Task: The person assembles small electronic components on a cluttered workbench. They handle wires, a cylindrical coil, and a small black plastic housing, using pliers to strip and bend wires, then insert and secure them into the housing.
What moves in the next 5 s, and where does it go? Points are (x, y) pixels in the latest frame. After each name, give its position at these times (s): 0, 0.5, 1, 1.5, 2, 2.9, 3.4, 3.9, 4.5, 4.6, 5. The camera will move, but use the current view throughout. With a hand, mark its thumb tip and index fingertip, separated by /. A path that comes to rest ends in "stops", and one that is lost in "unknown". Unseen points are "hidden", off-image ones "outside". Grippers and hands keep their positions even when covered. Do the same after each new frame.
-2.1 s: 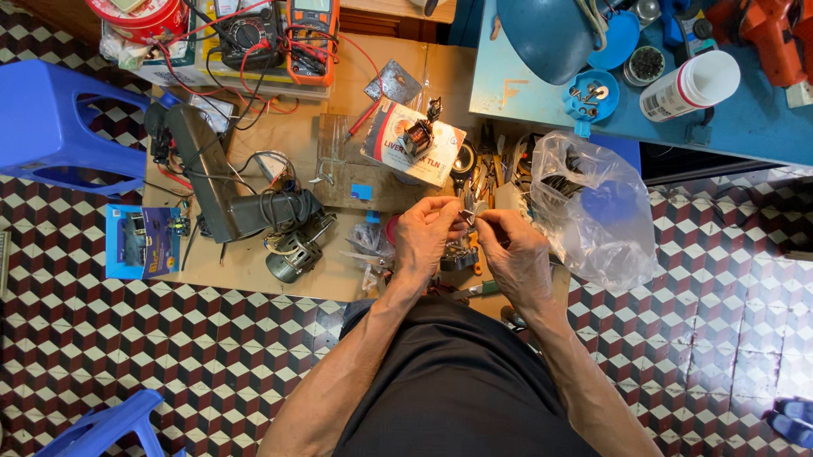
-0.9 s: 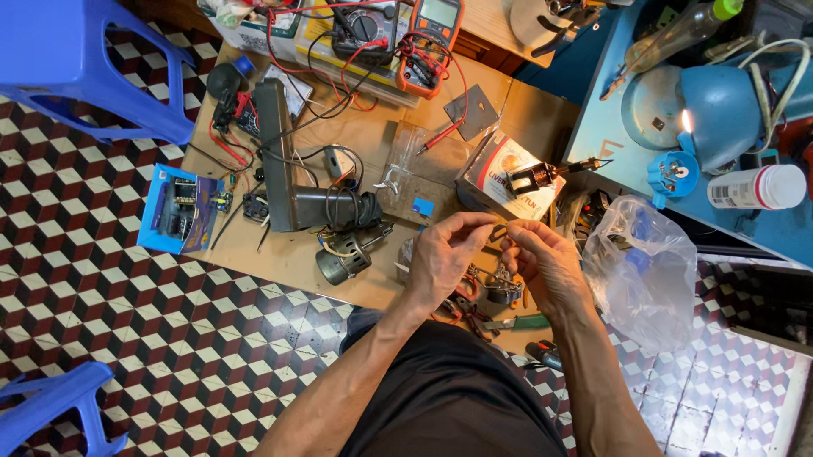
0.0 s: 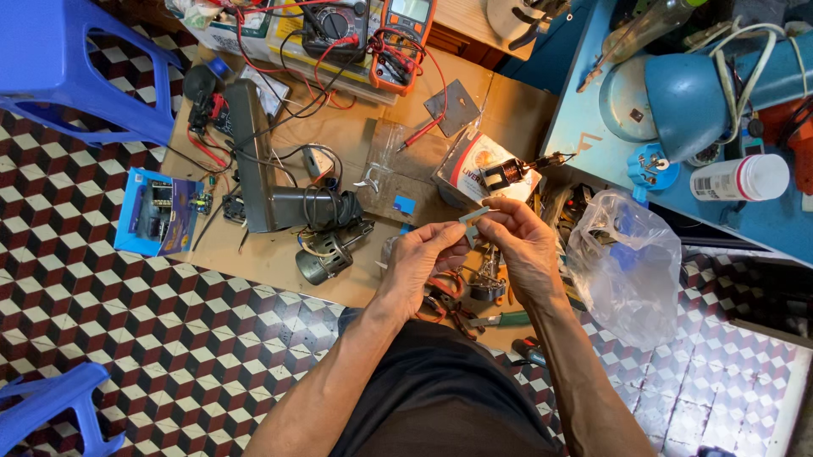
thin grey metal lamination plate: (473, 220) (476, 222) (472, 184) (479, 183) (479, 183) (482, 180) (482, 180) (482, 181) (474, 179) (469, 180) (475, 179)
left hand: (455, 228)/(460, 231) (459, 224)/(462, 225) (463, 189)/(464, 191) (469, 185)/(469, 186) (466, 186)/(467, 187) (468, 182)/(469, 182) (470, 185)/(470, 183) (472, 187)/(471, 185) (467, 184)/(465, 183) (460, 185)/(458, 184) (465, 178)/(464, 175)
right hand: (488, 221)/(487, 201) (504, 209)/(495, 205) (526, 194)/(536, 162) (518, 205)/(528, 163) (514, 197)/(511, 172) stops

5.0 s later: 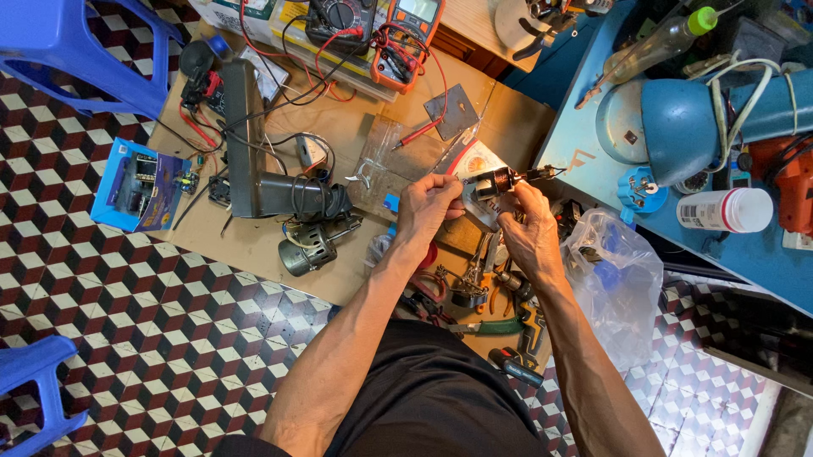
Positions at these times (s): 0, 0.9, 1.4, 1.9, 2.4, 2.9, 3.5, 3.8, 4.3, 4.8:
thin grey metal lamination plate: (469, 188) (473, 186) hidden hidden hidden (512, 290) (492, 295) (490, 306) (524, 282) (509, 257)
thin grey metal lamination plate: hidden hidden hidden hidden hidden hidden hidden hidden (558, 311) (525, 271)
left hand: (459, 186)/(458, 182) (473, 186)/(468, 172) (482, 209)/(466, 167) (471, 224)/(453, 175) (507, 272)/(497, 244) (508, 282)/(506, 282) (491, 294)/(486, 286) (484, 300)/(480, 293) (518, 281)/(519, 268) (498, 254)/(502, 246)
right hand: (507, 214)/(509, 184) (505, 216)/(506, 185) (503, 217)/(510, 186) (552, 197)/(581, 165) (563, 218)/(566, 217) (596, 283)/(587, 278) (569, 235)/(576, 231) (583, 245)/(585, 244) (580, 316)/(574, 304) (544, 279)/(534, 264)

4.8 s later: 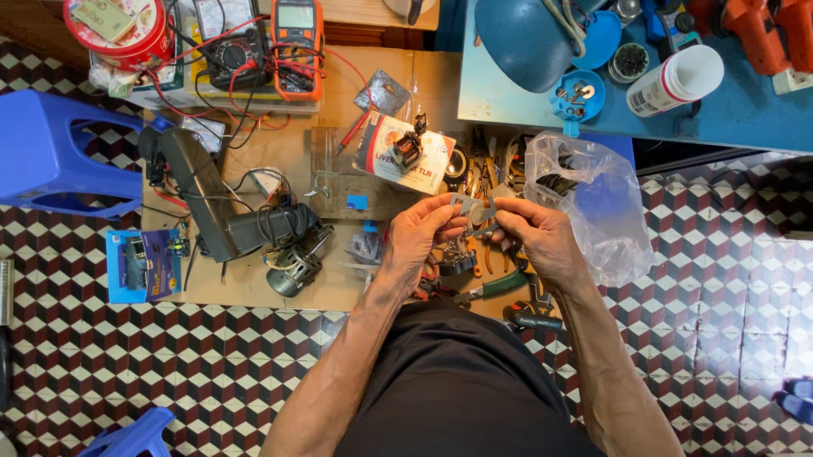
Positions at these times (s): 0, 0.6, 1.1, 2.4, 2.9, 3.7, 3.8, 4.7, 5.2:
thin grey metal lamination plate: (464, 206) (479, 215) (477, 199) (463, 207) (456, 203) (461, 223) (457, 249) (440, 225) (436, 210)
thin grey metal lamination plate: (484, 213) (485, 232) hidden (462, 218) hidden hidden hidden hidden (442, 218)
left hand: (448, 206)/(456, 197) (468, 220)/(467, 202) (475, 237)/(478, 209) (460, 229)/(452, 211) (462, 224)/(452, 194) (462, 251)/(466, 227) (451, 270)/(462, 250) (413, 224)/(433, 238) (415, 228)/(418, 220)
right hand: (503, 214)/(493, 203) (493, 208)/(485, 203) (495, 208)/(489, 198) (479, 209)/(473, 204) (464, 211)/(467, 204) (462, 226)/(454, 208) (467, 250)/(456, 237) (457, 222)/(452, 212) (475, 205)/(466, 202)

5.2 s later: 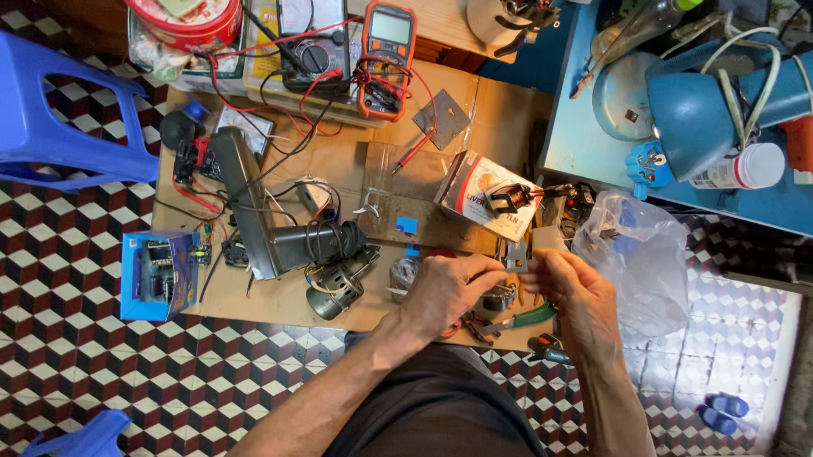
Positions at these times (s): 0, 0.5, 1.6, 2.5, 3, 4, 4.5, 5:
copper coil on black bobbin with wire leads: (508, 199) (508, 199) (464, 214) (461, 215) (464, 213) stops
thin grey metal lamination plate: (521, 268) (541, 230) (465, 205) (460, 200) (468, 197) (455, 209) stops
left hand: (502, 278)/(501, 268) (515, 260)/(502, 233) (460, 229)/(455, 194) stops
right hand: (553, 258)/(537, 251) (564, 228)/(557, 228) (485, 202)/(475, 204) (472, 202)/(463, 212) (481, 199)/(470, 210) (471, 208)/(463, 216) (476, 207)/(466, 215) (475, 212)/(469, 221)

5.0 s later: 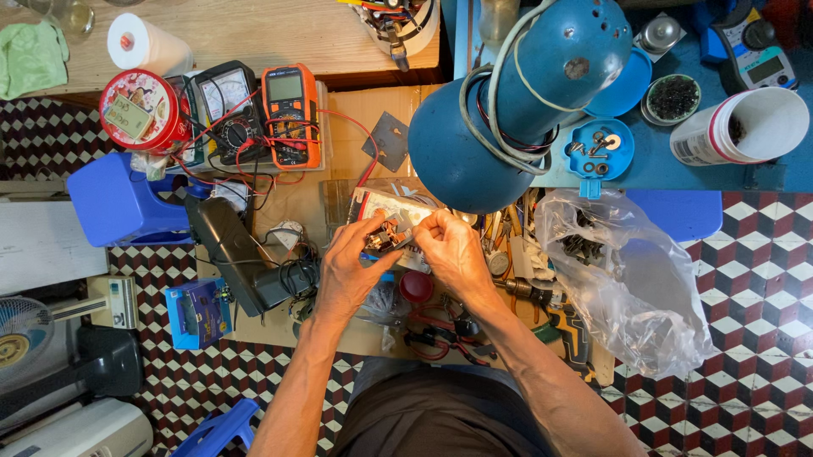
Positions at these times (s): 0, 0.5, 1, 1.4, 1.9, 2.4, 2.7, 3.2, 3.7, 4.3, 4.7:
copper coil on black bobbin with wire leads: (385, 237) (384, 238) (385, 239) (385, 240) (387, 238) (390, 237) (393, 229) (397, 222) (407, 212) (416, 212) (414, 217)
left hand: (397, 256)/(383, 213) (398, 253)/(383, 211) (400, 255)/(383, 213) (399, 255)/(383, 216) (401, 252)/(385, 215) (403, 250)/(388, 215) (408, 243)/(390, 208) (423, 235)/(397, 192) (437, 225)/(418, 188) (450, 225)/(432, 187) (436, 230)/(419, 195)
right hand: (417, 228)/(420, 237) (415, 223)/(420, 232) (414, 223)/(416, 230) (410, 229)/(419, 236) (413, 228)/(416, 228) (423, 248)/(414, 226) (421, 247)/(417, 220) (444, 229)/(440, 210) (447, 228)/(458, 213) (445, 230)/(455, 216) (459, 228)/(462, 213)

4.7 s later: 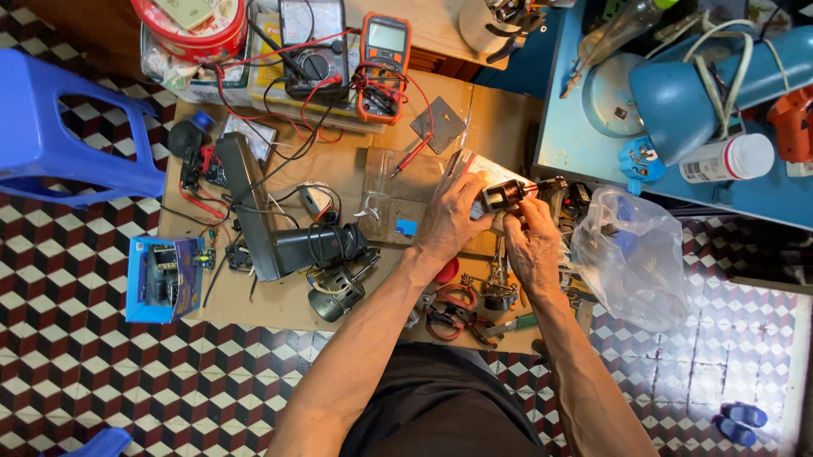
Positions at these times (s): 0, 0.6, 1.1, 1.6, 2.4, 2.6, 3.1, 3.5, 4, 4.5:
left hand: (490, 215)/(484, 183) (481, 220)/(476, 180) (477, 223)/(475, 191) (459, 240)/(447, 200) (521, 328)/(528, 305) (472, 297)/(475, 285) (425, 256)/(418, 267) (409, 281)/(401, 283) (383, 330)/(369, 293) (385, 335)/(369, 298)
right hand: (513, 216)/(512, 205) (503, 219)/(507, 193) (496, 226)/(496, 205) (620, 267)/(618, 258) (563, 283)/(562, 273) (572, 267)/(571, 258) (539, 239)/(525, 253) (509, 250)/(521, 230) (490, 278)/(504, 253) (464, 287)/(476, 261)

